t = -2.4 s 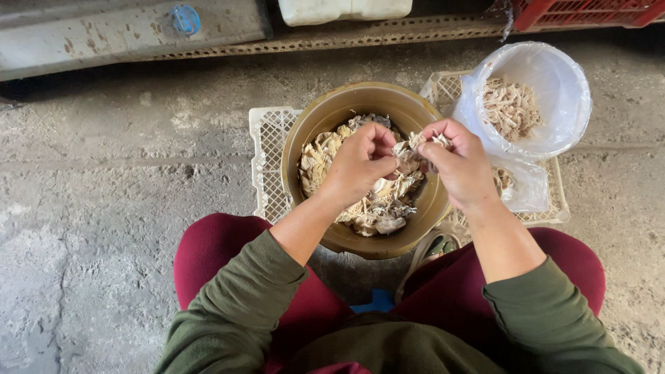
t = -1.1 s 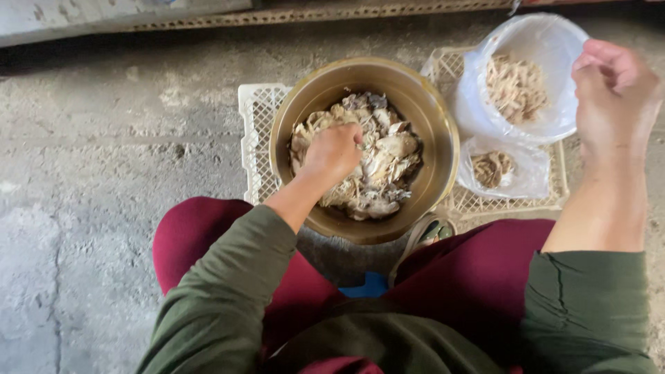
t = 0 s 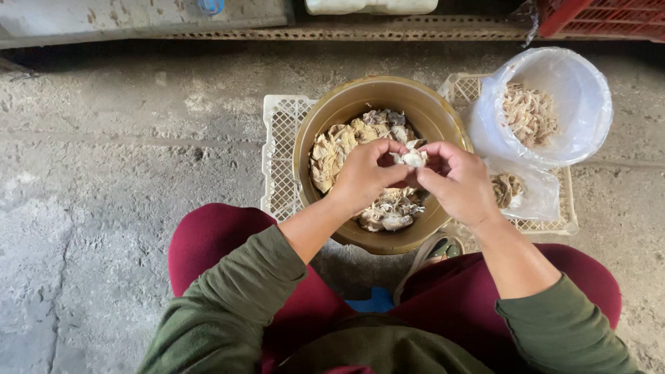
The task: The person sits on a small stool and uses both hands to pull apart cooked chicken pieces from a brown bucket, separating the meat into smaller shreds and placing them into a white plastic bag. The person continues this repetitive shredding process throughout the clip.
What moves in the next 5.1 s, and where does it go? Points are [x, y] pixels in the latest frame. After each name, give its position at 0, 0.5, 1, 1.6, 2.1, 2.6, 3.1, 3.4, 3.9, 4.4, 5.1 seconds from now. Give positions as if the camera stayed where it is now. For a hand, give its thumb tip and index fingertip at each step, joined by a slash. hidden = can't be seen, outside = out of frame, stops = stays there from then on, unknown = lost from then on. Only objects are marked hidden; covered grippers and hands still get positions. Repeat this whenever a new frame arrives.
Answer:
white cooked chicken piece: [412, 158] [387, 151] [422, 158] [415, 157] [415, 152] [402, 145] [410, 152] [399, 145] [413, 150] [422, 153] [432, 157]
bunch of white chicken shreds: hidden [448, 147] hidden hidden hidden [441, 157] [444, 160] [445, 161] hidden hidden hidden
left hand: [407, 169]/[408, 156] [394, 152]/[396, 139] [414, 166]/[415, 160] [418, 166]/[418, 156] [419, 163]/[417, 149] [410, 153]/[407, 149] [416, 163]/[414, 155] [413, 155]/[412, 147] [423, 165]/[418, 151] [423, 167]/[421, 152] [430, 175]/[438, 158]
right hand: [420, 173]/[419, 157] [456, 151]/[442, 138] [430, 174]/[427, 163] [431, 169]/[429, 163] [433, 169]/[431, 164] [450, 161]/[447, 157] [427, 172]/[426, 169] [454, 160]/[455, 160] [429, 168]/[431, 162] [440, 175]/[440, 173] [447, 184]/[446, 181]

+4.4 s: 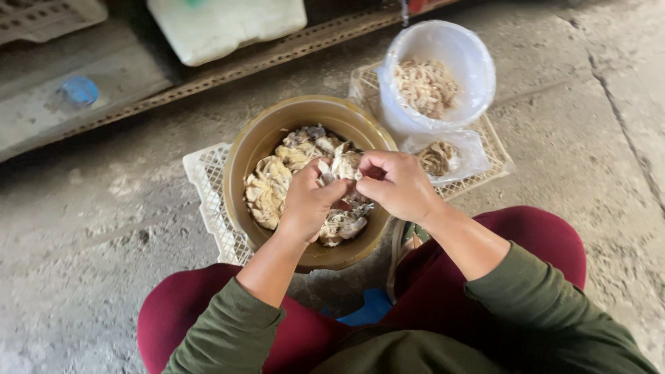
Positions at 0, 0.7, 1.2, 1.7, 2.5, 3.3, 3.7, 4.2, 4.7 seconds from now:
white cooked chicken piece: [341, 168] [351, 168] [348, 163] [344, 165] [350, 161] [355, 174] [359, 177] [338, 172] [342, 163]
bunch of white chicken shreds: hidden hidden [378, 158] [384, 158] hidden hidden [395, 149] [370, 151] [356, 156]
left hand: [347, 180]/[342, 166] [356, 185]/[357, 167] [360, 177]/[355, 161] [358, 176]/[353, 159] [346, 172]/[346, 165] [357, 182]/[353, 179] [361, 184]/[362, 183] [351, 176]/[347, 167] [337, 173]/[334, 162]
right hand: [363, 182]/[363, 180] [373, 188]/[372, 185] [381, 166]/[380, 158] [381, 159]/[376, 157] [357, 176]/[360, 172] [369, 188]/[367, 179] [393, 154]/[386, 151] [377, 157]/[374, 149] [347, 177]/[349, 165]

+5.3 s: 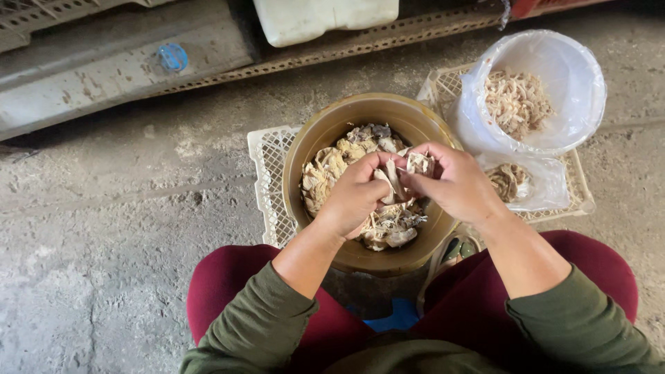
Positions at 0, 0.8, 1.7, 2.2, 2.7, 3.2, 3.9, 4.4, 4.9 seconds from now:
white cooked chicken piece: [395, 179] [382, 177] [387, 179] [392, 178] [390, 176] [389, 166] [362, 161] [391, 158] [404, 164]
bunch of white chicken shreds: [420, 164] [441, 157] [464, 164] [422, 179] [425, 178] [421, 173] [427, 150] [420, 163] [432, 171]
left hand: [389, 185]/[402, 165] [400, 185]/[392, 176] [394, 178]/[393, 168] [400, 186]/[395, 168] [398, 186]/[395, 161] [389, 179]/[394, 158] [374, 170]/[372, 157] [386, 173]/[385, 171] [403, 175]/[401, 172]
right hand: [408, 181]/[408, 165] [427, 168]/[426, 159] [452, 164]/[448, 158] [411, 192]/[407, 186] [410, 188]/[411, 179] [411, 172]/[405, 166] [414, 153]/[413, 138] [402, 165]/[397, 159] [417, 178]/[413, 174]

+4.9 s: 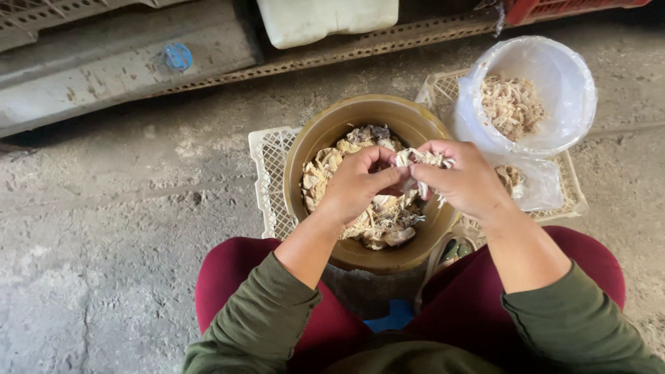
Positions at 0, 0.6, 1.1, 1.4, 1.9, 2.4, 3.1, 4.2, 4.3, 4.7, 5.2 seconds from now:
white cooked chicken piece: [403, 159] [416, 167] [401, 162] [403, 165] [402, 164] [401, 166] hidden [392, 170] [392, 172] [393, 167] [394, 167]
bunch of white chicken shreds: [430, 166] [447, 172] [448, 168] [433, 172] [435, 174] [445, 154] [528, 121] [494, 106] hidden hidden hidden
left hand: [402, 170]/[400, 167] [415, 173]/[410, 168] [400, 173]/[398, 168] [401, 170]/[401, 169] [401, 174]/[399, 172] [397, 173]/[396, 170] [375, 182]/[386, 169] [385, 183]/[389, 161] [386, 183]/[390, 163] [390, 179]/[389, 165] [387, 180]/[381, 161]
right hand: [415, 172]/[411, 169] [429, 174]/[425, 159] [438, 165]/[431, 153] [413, 173]/[408, 166] [418, 170]/[414, 173] [441, 148]/[438, 143] [518, 111]/[526, 97] [400, 177]/[400, 174] [397, 183]/[397, 175] [403, 177]/[401, 170] [398, 184]/[399, 170]

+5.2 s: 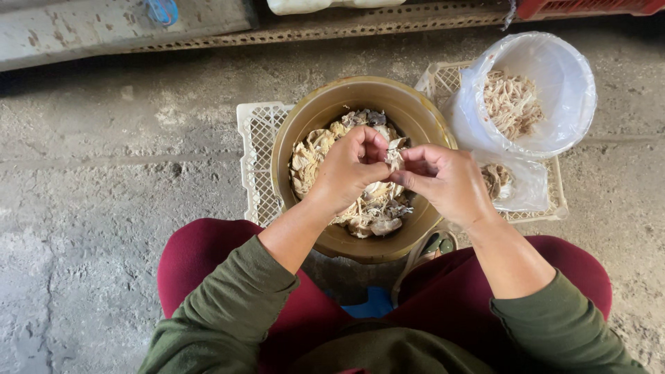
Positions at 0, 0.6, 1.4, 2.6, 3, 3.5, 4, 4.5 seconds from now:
white cooked chicken piece: [395, 157] [410, 157] hidden hidden hidden hidden hidden hidden
large cooked chicken chunk: hidden hidden hidden [348, 166] [371, 159] [378, 159] [369, 195] [369, 195]
small yellowish chicken piece: hidden hidden hidden hidden hidden hidden [411, 154] [388, 157]
left hand: [386, 170]/[382, 149] [401, 166]/[394, 158] [341, 204]/[349, 185] [365, 175]/[363, 138] [366, 168]/[366, 129] [366, 162]/[376, 127] [378, 181]/[368, 146] [380, 166]/[382, 146]
right hand: [397, 175]/[399, 161] [419, 156]/[405, 148] [515, 116]/[534, 88] [381, 164]/[379, 152] [432, 128]/[426, 120] [407, 164]/[402, 148] [436, 155]/[426, 139] [396, 172]/[396, 159]

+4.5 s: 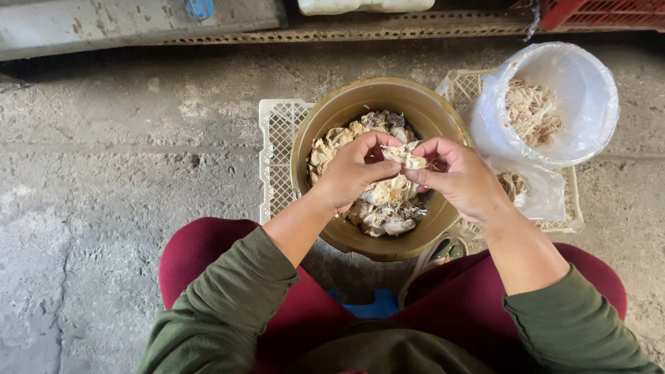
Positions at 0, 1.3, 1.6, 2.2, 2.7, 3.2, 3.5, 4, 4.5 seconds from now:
small yellowish chicken piece: [404, 157] [437, 147] [416, 161] [413, 154] [411, 151] [432, 145] [418, 154] [432, 138] [419, 154]
left hand: [396, 166]/[398, 145] [402, 172]/[397, 172] [399, 183]/[398, 181] [403, 161]/[403, 154] [407, 161]/[405, 153] [402, 160]/[404, 158] [405, 158]/[405, 157] [404, 163]/[402, 152] [407, 166]/[404, 155]
right hand: [411, 172]/[412, 159] [447, 135]/[437, 129] [405, 166]/[400, 145] [418, 164]/[418, 154] [421, 165]/[416, 160] [447, 141]/[443, 132] [411, 168]/[410, 150] [432, 149]/[431, 138] [424, 161]/[423, 144]

